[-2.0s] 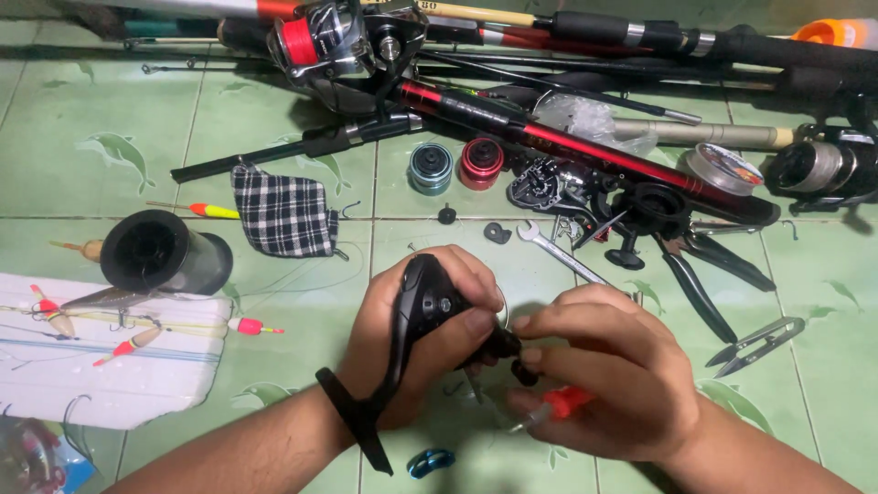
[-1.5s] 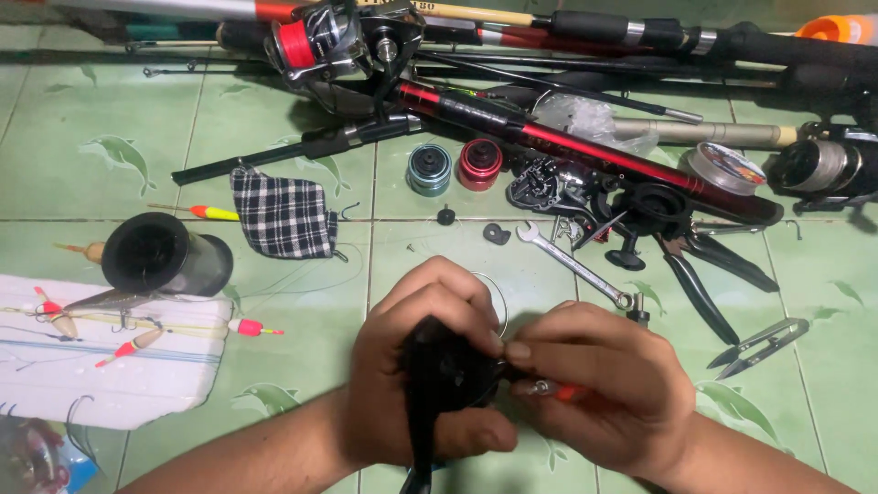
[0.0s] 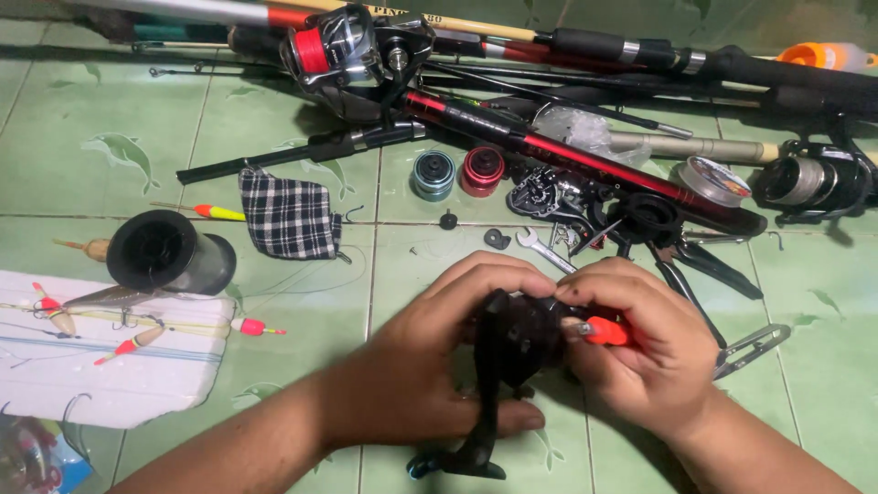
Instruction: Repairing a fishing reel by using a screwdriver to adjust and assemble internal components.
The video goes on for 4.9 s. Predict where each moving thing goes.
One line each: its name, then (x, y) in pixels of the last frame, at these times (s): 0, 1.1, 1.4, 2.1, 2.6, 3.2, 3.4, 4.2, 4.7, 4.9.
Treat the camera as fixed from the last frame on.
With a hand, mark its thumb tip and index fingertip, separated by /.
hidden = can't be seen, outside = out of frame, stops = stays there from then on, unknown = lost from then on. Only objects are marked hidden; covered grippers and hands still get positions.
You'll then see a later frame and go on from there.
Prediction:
black spinning reel body: (516, 340) (515, 345) (513, 330) (539, 331) (543, 335) (454, 246) (427, 213) (451, 228) (451, 227) (456, 234)
orange-handled screwdriver: (601, 331) (603, 328) (624, 309) (584, 288) (587, 294) (575, 273) (567, 289) (568, 284) (558, 297) (558, 298)
left hand: (527, 425)/(547, 294) (515, 338)/(535, 301) (508, 333)/(529, 293) (509, 333)/(516, 288) (505, 342)/(532, 299) (456, 262)/(449, 195) (435, 237)/(408, 166) (458, 260)/(443, 184) (459, 256)/(438, 177) (456, 259)/(448, 187)
right hand: (564, 331)/(570, 298) (554, 321)/(559, 293) (580, 317)/(592, 261) (564, 312)/(554, 288) (557, 321)/(559, 296) (604, 284)/(591, 268) (567, 306)/(552, 289) (571, 290)/(565, 290) (555, 302)/(551, 300) (557, 308)/(547, 302)

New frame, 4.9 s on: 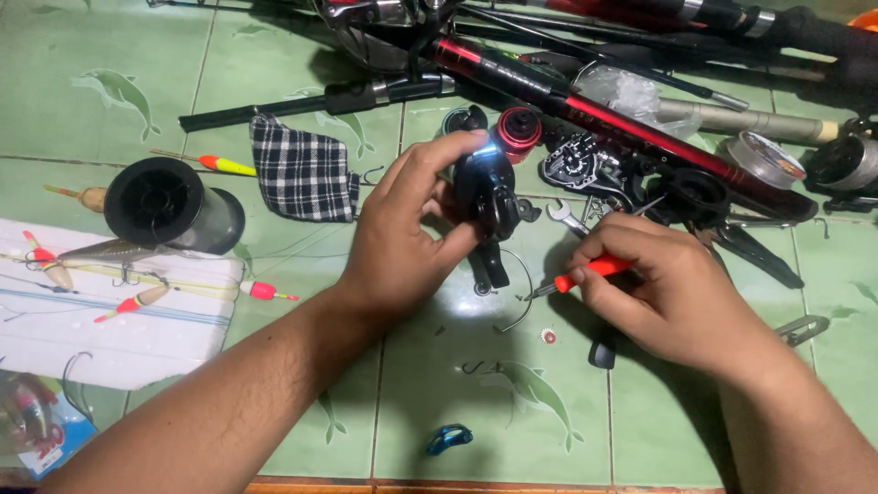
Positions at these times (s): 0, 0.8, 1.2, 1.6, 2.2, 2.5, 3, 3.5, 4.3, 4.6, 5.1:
black spinning reel body: (486, 196) (528, 258) (560, 302) (564, 304) (565, 301) (565, 301) (558, 298) (550, 287) (555, 289) (550, 301) (549, 284)
orange-handled screwdriver: (587, 272) (641, 267) (699, 294) (694, 304) (685, 299) (684, 298) (679, 311) (671, 308) (667, 306) (680, 276) (673, 278)
tiny screw: (520, 298) (559, 290) (606, 324) (594, 327) (592, 315) (593, 309) (588, 299) hidden hidden hidden hidden
left hand: (481, 225)/(482, 142) (517, 271)/(522, 234) (540, 303)/(561, 315) (544, 305)/(565, 317) (542, 305)/(570, 313) (543, 304)/(567, 310) (533, 304)/(562, 299) (529, 296)/(572, 287) (523, 281)/(569, 261) (520, 293)/(578, 250) (515, 287)/(575, 253)
right hand: (585, 282)/(575, 275) (650, 270)/(642, 268) (717, 288)/(715, 274) (706, 298)/(704, 289) (699, 295)/(698, 283) (696, 292)/(698, 282) (682, 312)/(701, 300) (670, 308)/(697, 299) (663, 314)/(695, 311) (684, 287)/(705, 274) (674, 285)/(693, 276)

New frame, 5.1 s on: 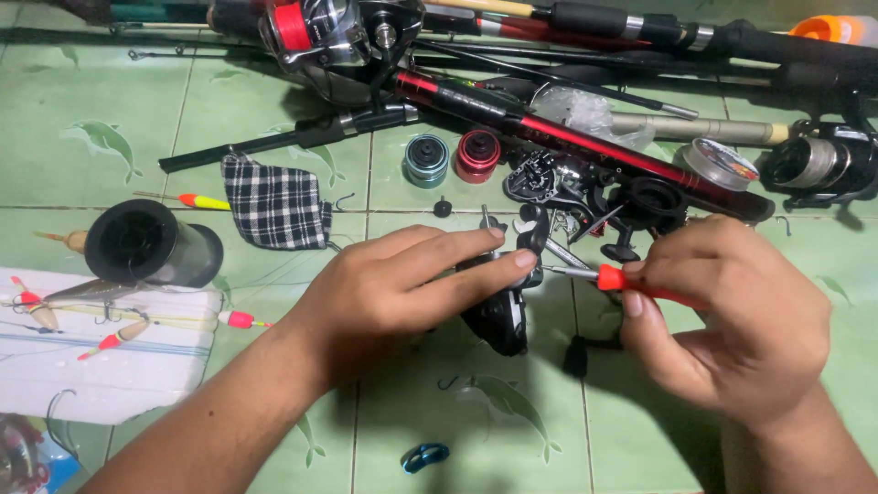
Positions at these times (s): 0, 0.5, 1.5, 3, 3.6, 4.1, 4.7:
orange-handled screwdriver: (627, 281) (618, 284) (636, 289) (624, 295) (619, 297) (615, 284) (616, 279)
left hand: (474, 297)/(524, 261) (468, 288)/(508, 241) (464, 278)/(506, 244) (468, 290)/(504, 253) (462, 289)/(504, 251) (458, 270)/(500, 242) (458, 280)/(500, 247)
right hand: (629, 288)/(643, 278) (620, 286)/(642, 284) (630, 287)/(647, 283) (615, 298)/(636, 296) (608, 305)/(629, 295) (626, 315)/(621, 273) (629, 279)/(631, 275)

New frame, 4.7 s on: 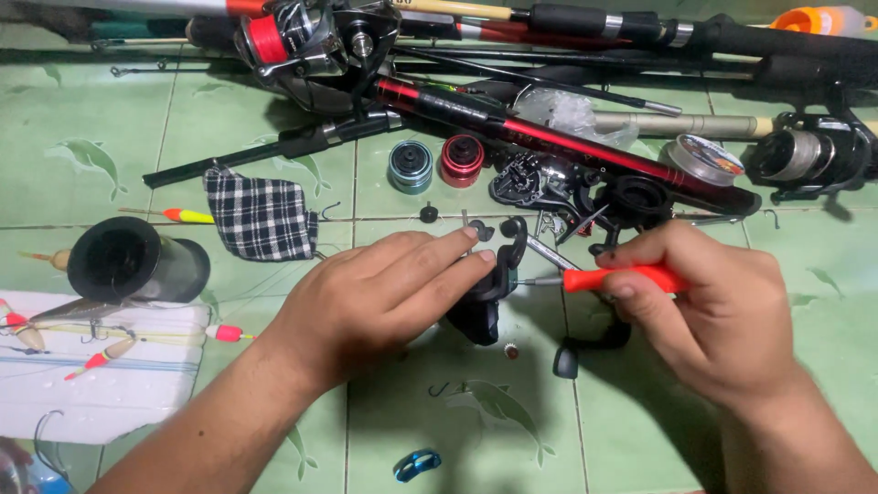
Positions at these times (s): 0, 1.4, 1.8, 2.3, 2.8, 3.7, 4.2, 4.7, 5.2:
black spinning reel body: (483, 288) (471, 273) (462, 262) (439, 257) (422, 245) (425, 240) (436, 250) (441, 253) (443, 256)
orange-handled screwdriver: (602, 280) (594, 275) (589, 274) (544, 300) (532, 288) (531, 282) (522, 285) (522, 297) (533, 301)
left hand: (442, 287)/(481, 253) (428, 281)/(471, 227) (413, 291)/(474, 222) (451, 288)/(457, 235) (446, 270)/(440, 219) (445, 269)/(439, 217) (452, 279)/(457, 229) (451, 282)/(461, 236) (465, 284)/(466, 236)
right hand: (615, 280)/(617, 276) (598, 302)/(606, 265) (597, 302)/(609, 265) (545, 322)/(549, 293) (535, 320)/(548, 286) (539, 294)/(502, 293) (524, 293)/(516, 264) (522, 306)/(486, 315) (505, 315)/(505, 279)

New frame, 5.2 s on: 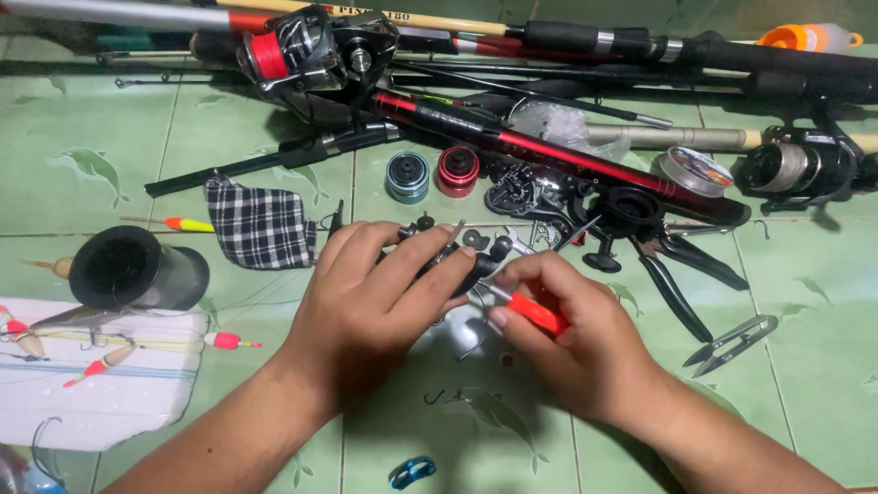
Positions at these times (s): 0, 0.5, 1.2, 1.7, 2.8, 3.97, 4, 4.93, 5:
black spinning reel body: (440, 265) (444, 274) (431, 254) (434, 268) (467, 280) (489, 279) (488, 279) (479, 299) (480, 301)
orange-handled screwdriver: (528, 309) (528, 321) (558, 290) (533, 322) (534, 317) (566, 311) (563, 285) (540, 363) hidden
left hand: (462, 292)/(463, 246) (470, 306)/(471, 265) (443, 290)/(436, 235) (430, 316)/(436, 248) (440, 276)/(456, 245) (451, 299)/(455, 257) (450, 297)/(453, 256) (458, 291)/(457, 272) (457, 290)/(456, 274)
right hand: (501, 323)/(500, 288) (509, 320)/(488, 315) (542, 302)/(530, 304) (505, 335)/(502, 334) (476, 381)/(513, 286) (552, 298)/(529, 235) (549, 306)/(535, 231) (488, 431)/(499, 327) (507, 403)/(497, 337)

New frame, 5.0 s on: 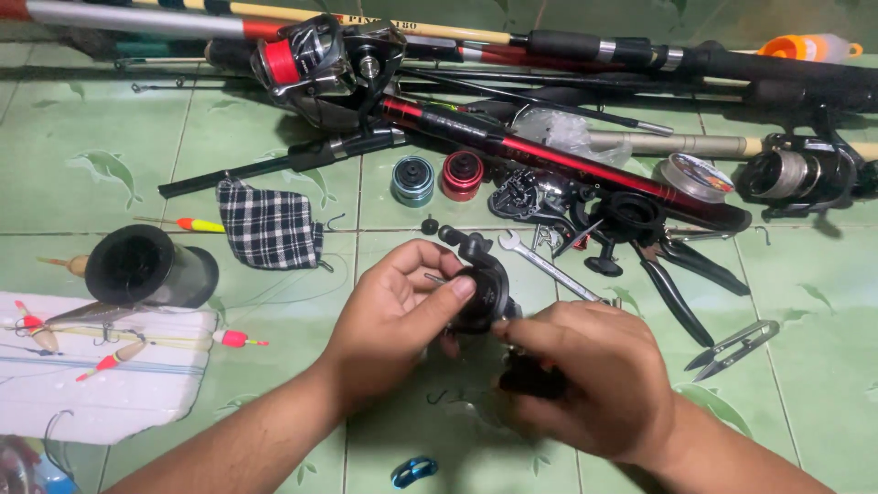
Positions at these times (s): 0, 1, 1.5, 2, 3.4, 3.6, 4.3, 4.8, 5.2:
black spinning reel body: (483, 302) (393, 248) (398, 235) (420, 248) (460, 365) (462, 362) (460, 360) (458, 367) (473, 372)
curved metal bail wire: (483, 325) (483, 325) (459, 305) (534, 310) (529, 322) (529, 323) (573, 261) (571, 269) (580, 274)
left hand: (461, 291)/(460, 276) (411, 241)/(422, 209) (346, 208)/(402, 185) (431, 288)/(416, 193) (478, 453)/(514, 300) (480, 450)/(513, 299) (465, 431)/(505, 281) (464, 441)/(510, 293) (493, 453)/(510, 298)
right hand: (510, 402)/(500, 337) (513, 308)/(508, 268) (489, 347)/(479, 336) (572, 309)/(572, 300) (557, 327)/(573, 327) (551, 325)/(558, 328) (554, 335)/(552, 320) (559, 336)/(571, 331) (560, 344)/(585, 341)

